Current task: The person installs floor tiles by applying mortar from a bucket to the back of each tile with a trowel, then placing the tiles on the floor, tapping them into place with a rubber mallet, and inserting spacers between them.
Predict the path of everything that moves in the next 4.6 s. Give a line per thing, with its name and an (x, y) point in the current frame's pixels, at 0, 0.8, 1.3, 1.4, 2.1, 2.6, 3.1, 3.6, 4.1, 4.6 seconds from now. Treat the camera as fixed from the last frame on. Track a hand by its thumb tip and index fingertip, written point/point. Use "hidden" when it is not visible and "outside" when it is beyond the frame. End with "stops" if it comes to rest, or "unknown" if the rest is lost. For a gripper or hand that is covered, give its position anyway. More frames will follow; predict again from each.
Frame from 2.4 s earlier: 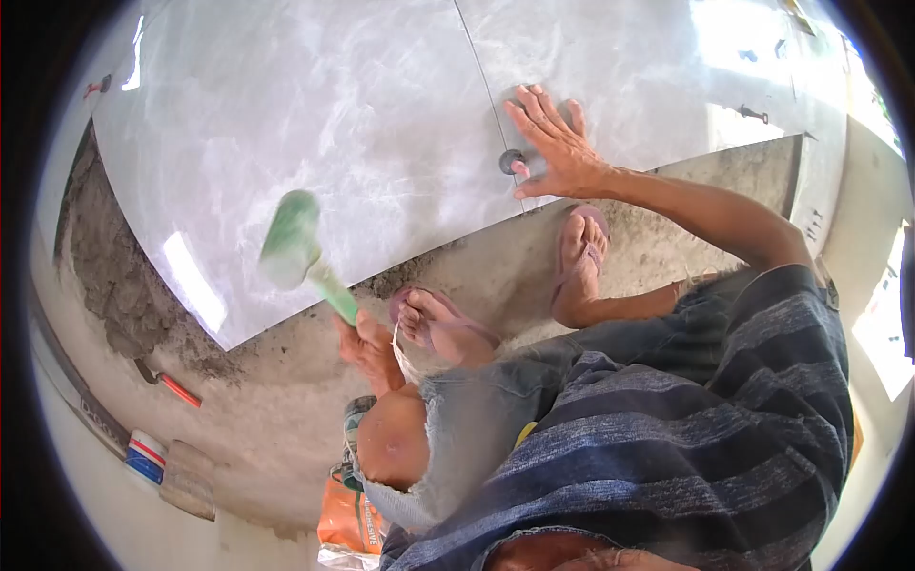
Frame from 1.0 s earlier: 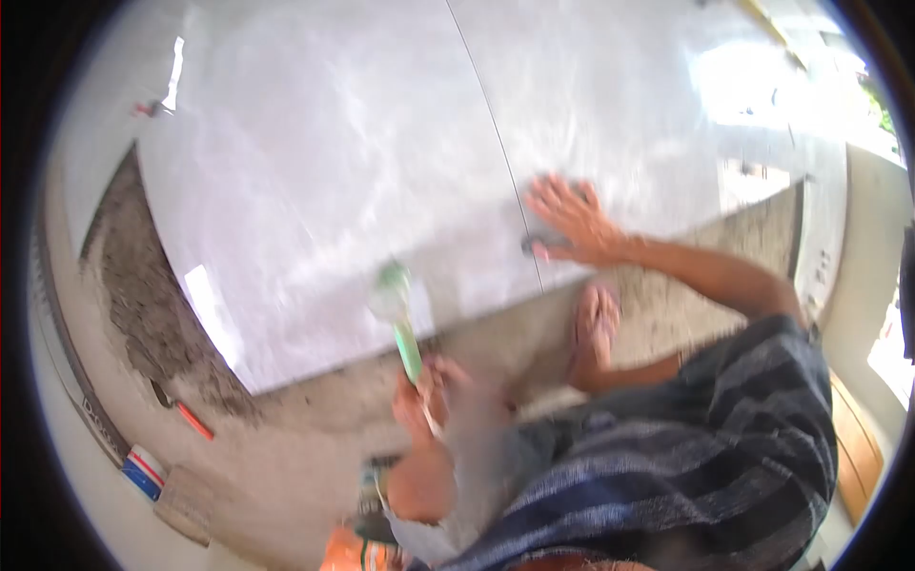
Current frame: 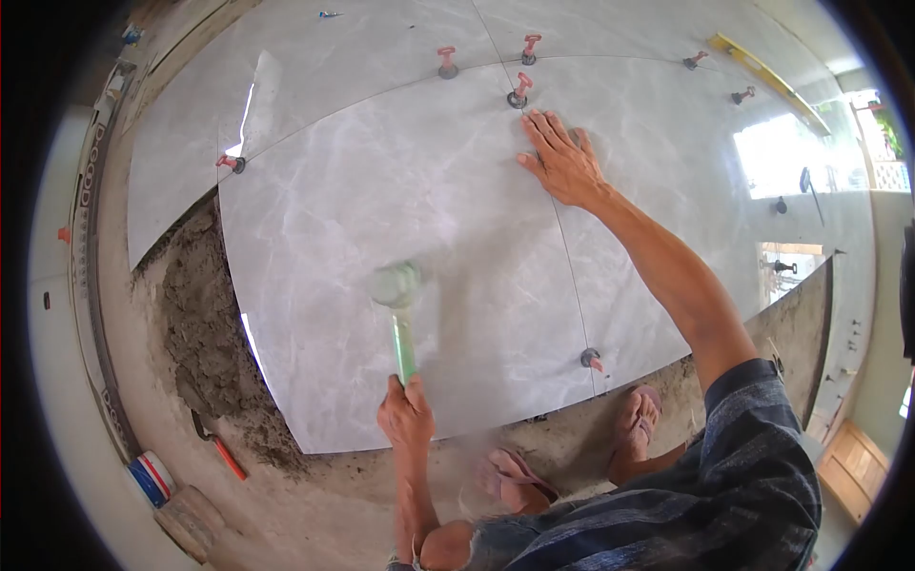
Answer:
green rubber mallet: (402, 321) (392, 279) (382, 257) (381, 259) (388, 277) (388, 277) (403, 279) (433, 197) (422, 230) (422, 230)
left hand: (412, 378)/(409, 394) (403, 337)/(401, 354) (397, 316)/(393, 336) (395, 317)/(392, 337) (271, 192)/(236, 198) (257, 179)/(225, 184) (425, 337)/(410, 339) (444, 258)/(427, 266) (435, 416)/(410, 394) outside
right hand: (524, 156)/(528, 120) (531, 219)/(539, 170) (394, 157)/(400, 109) (376, 139)/(386, 97) (371, 134)/(378, 92) (368, 134)/(378, 91) (528, 204)/(522, 155) (555, 218)/(546, 168) (609, 261)/(597, 214) outside/(771, 548)

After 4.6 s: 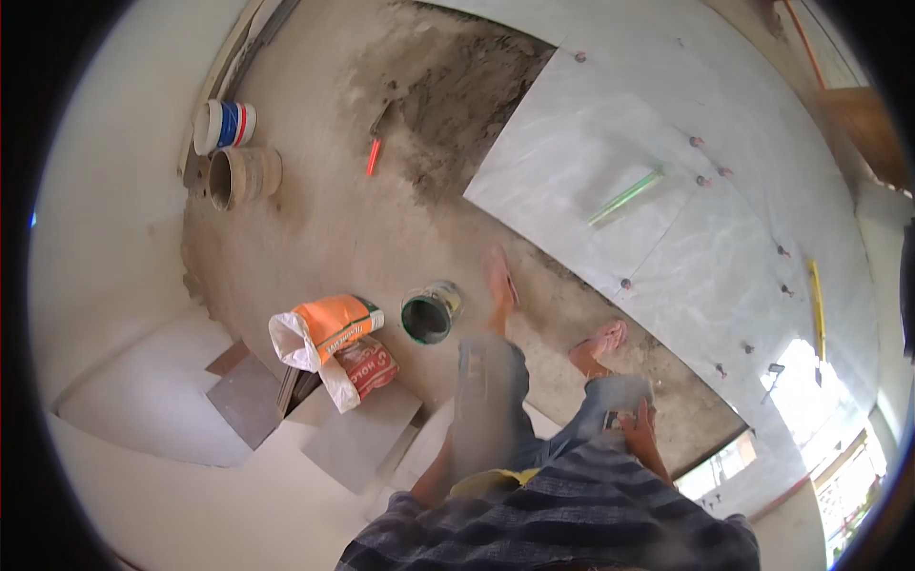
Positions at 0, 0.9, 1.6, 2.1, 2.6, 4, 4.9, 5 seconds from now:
trowel with orange handle: (377, 138) (377, 138) (377, 138) (377, 138) (377, 138) (479, 27) (475, 20) (475, 35)
left hand: (469, 423)/(470, 424) (292, 276)/(296, 276) (242, 112)/(237, 111) (252, 24)/(253, 22) (293, 8)/(296, 7) (445, 17)/(453, 11) (459, 22)/(454, 21) (471, 30)/(461, 31)
right hand: (619, 422)/(638, 403) (319, 243)/(334, 218) (303, 98)/(324, 98) (338, 101)/(343, 111) (343, 146)/(355, 154) (381, 39)/(398, 39) (434, 78)/(440, 80) (432, 72)/(439, 73)

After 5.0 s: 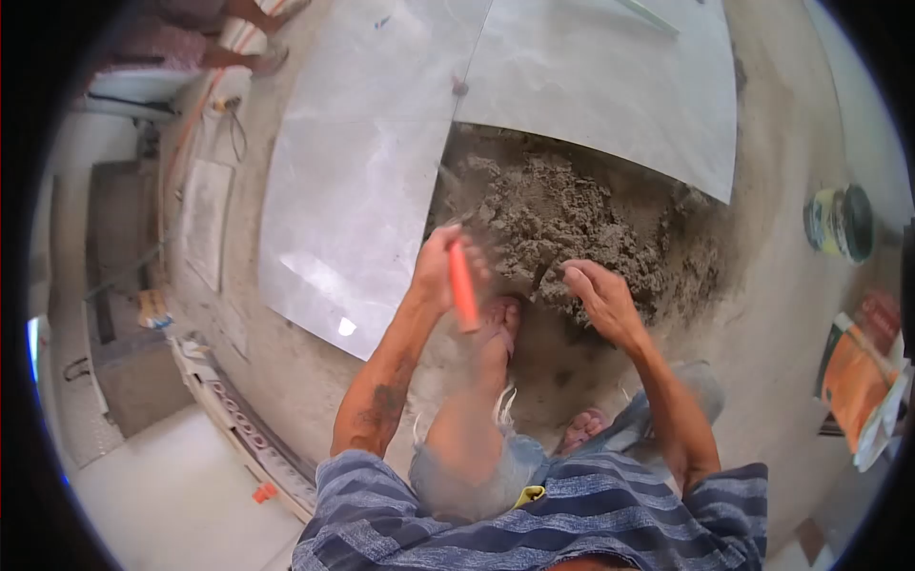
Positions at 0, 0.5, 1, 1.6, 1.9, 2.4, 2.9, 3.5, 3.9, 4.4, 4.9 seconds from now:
trowel with orange handle: (456, 250) (547, 154) (531, 155) (508, 163) (506, 167) (466, 211) (445, 229) (431, 277) (430, 237) (491, 361) (496, 349)
left hand: (457, 222)/(463, 241) (511, 142)/(529, 148) (517, 139)/(522, 149) (501, 159)/(494, 169) (501, 167)/(494, 177) (462, 217)/(449, 221) (445, 246)/(434, 244) (436, 269)/(433, 289) (450, 265)/(435, 260) (492, 371)/(475, 366) (515, 350)/(495, 343)
right hand: (574, 272)/(567, 266) (547, 154)/(558, 161) (533, 158)/(547, 156) (493, 203)/(499, 169) (486, 209)/(501, 173) (664, 345)/(688, 308) (674, 387)/(692, 365) (670, 404)/(688, 381) (671, 412)/(689, 390) (672, 414)/(690, 393) (674, 421)/(692, 403)

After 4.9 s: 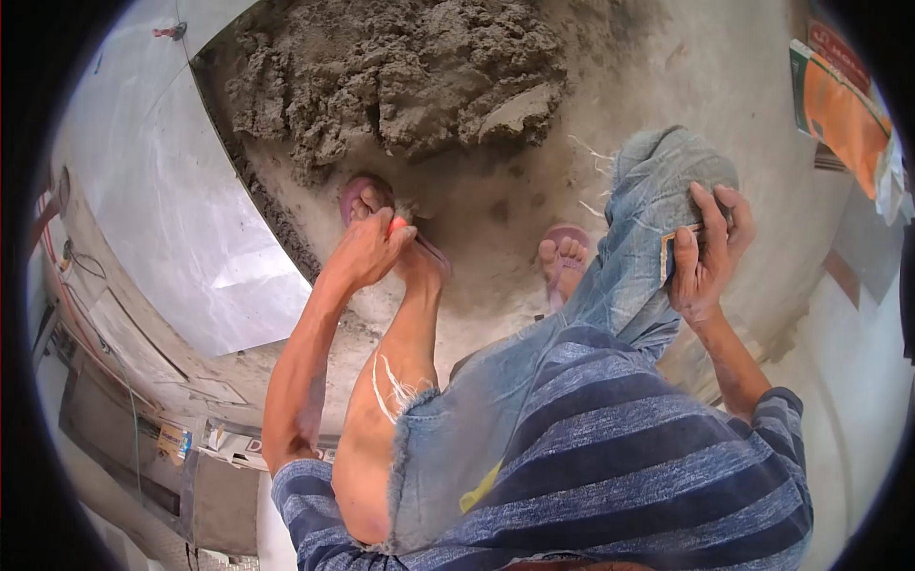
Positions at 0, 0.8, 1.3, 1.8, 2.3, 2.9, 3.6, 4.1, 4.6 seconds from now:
trowel with orange handle: (405, 228) (481, 210) (256, 225) (211, 177) (255, 246) (244, 253) (204, 128) (207, 50) (204, 52)
left hand: (410, 229)/(385, 234) (474, 234)/(450, 236) (265, 240)/(272, 255) (236, 182)/(232, 195) (272, 268)/(282, 275) (264, 279)/(273, 289) (206, 121)/(232, 120) (225, 28)/(238, 17) (216, 33)/(243, 17)
right hand: (682, 227)/(697, 189) (685, 225)/(698, 187) (689, 238)/(705, 196) (684, 222)/(702, 184) (183, 77)/(175, 49) (178, 85)/(171, 58) (215, 178)/(248, 110) (217, 20)/(231, 7) (223, 36)/(234, 11)

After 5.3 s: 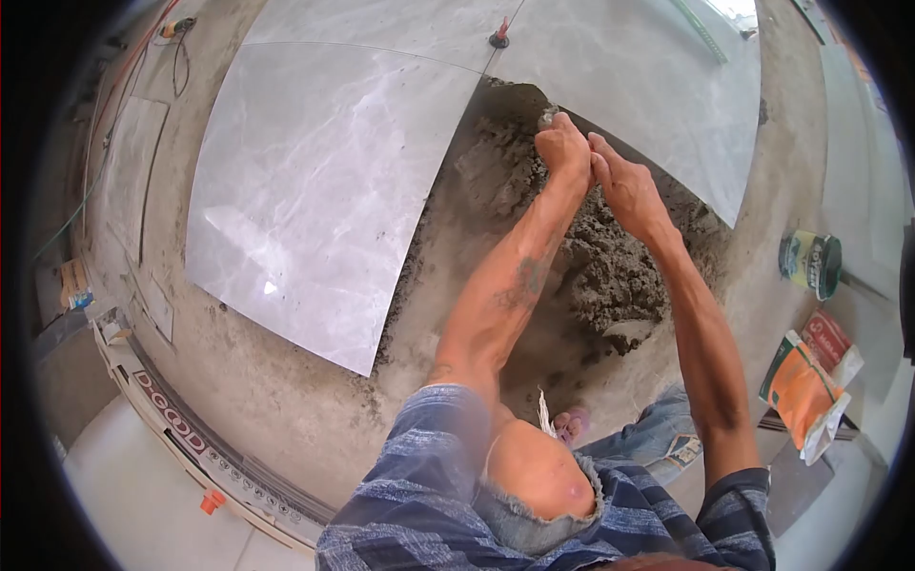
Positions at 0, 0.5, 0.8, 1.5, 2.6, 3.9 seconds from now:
trowel with orange handle: (543, 120) (540, 122) (537, 127) (528, 129) (500, 285) (482, 194)
left hand: (558, 112)/(573, 131) (558, 122)/(566, 139) (557, 135)/(555, 145) (543, 143)/(544, 151) (502, 318)/(487, 307) (494, 229)/(477, 226)
right hand: (596, 157)/(595, 137) (579, 167)/(584, 145) (557, 182)/(570, 152) (534, 196)/(555, 155) (548, 129)/(556, 92) (632, 164)/(633, 145)

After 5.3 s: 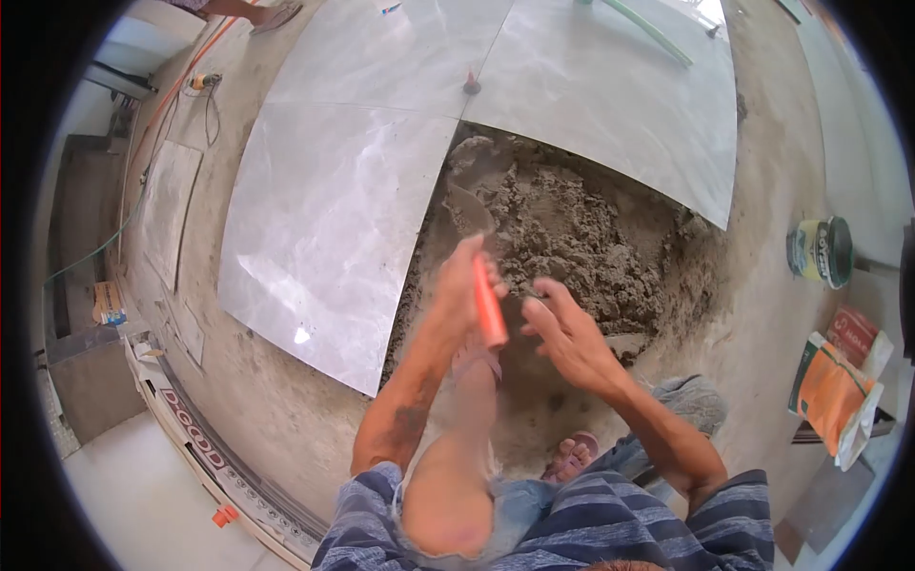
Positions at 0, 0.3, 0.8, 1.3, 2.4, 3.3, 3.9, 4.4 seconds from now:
trowel with orange handle: (478, 251) (502, 175) (506, 149) (498, 154) (499, 267) (487, 230) (433, 134) (455, 300)
left hand: (481, 238)/(484, 256) (520, 171)/(521, 181) (534, 145)/(535, 150) (526, 162)/(520, 168) (500, 304)/(480, 290) (474, 261)/(465, 251) (429, 159)/(420, 155) (452, 341)/(447, 328)
right hand: (533, 310)/(538, 285) (542, 202)/(555, 183) (550, 170)/(547, 150) (522, 208)/(522, 169) (669, 350)/(690, 312) (688, 384)/(699, 362) (687, 383)/(700, 359) (530, 137)/(505, 113)

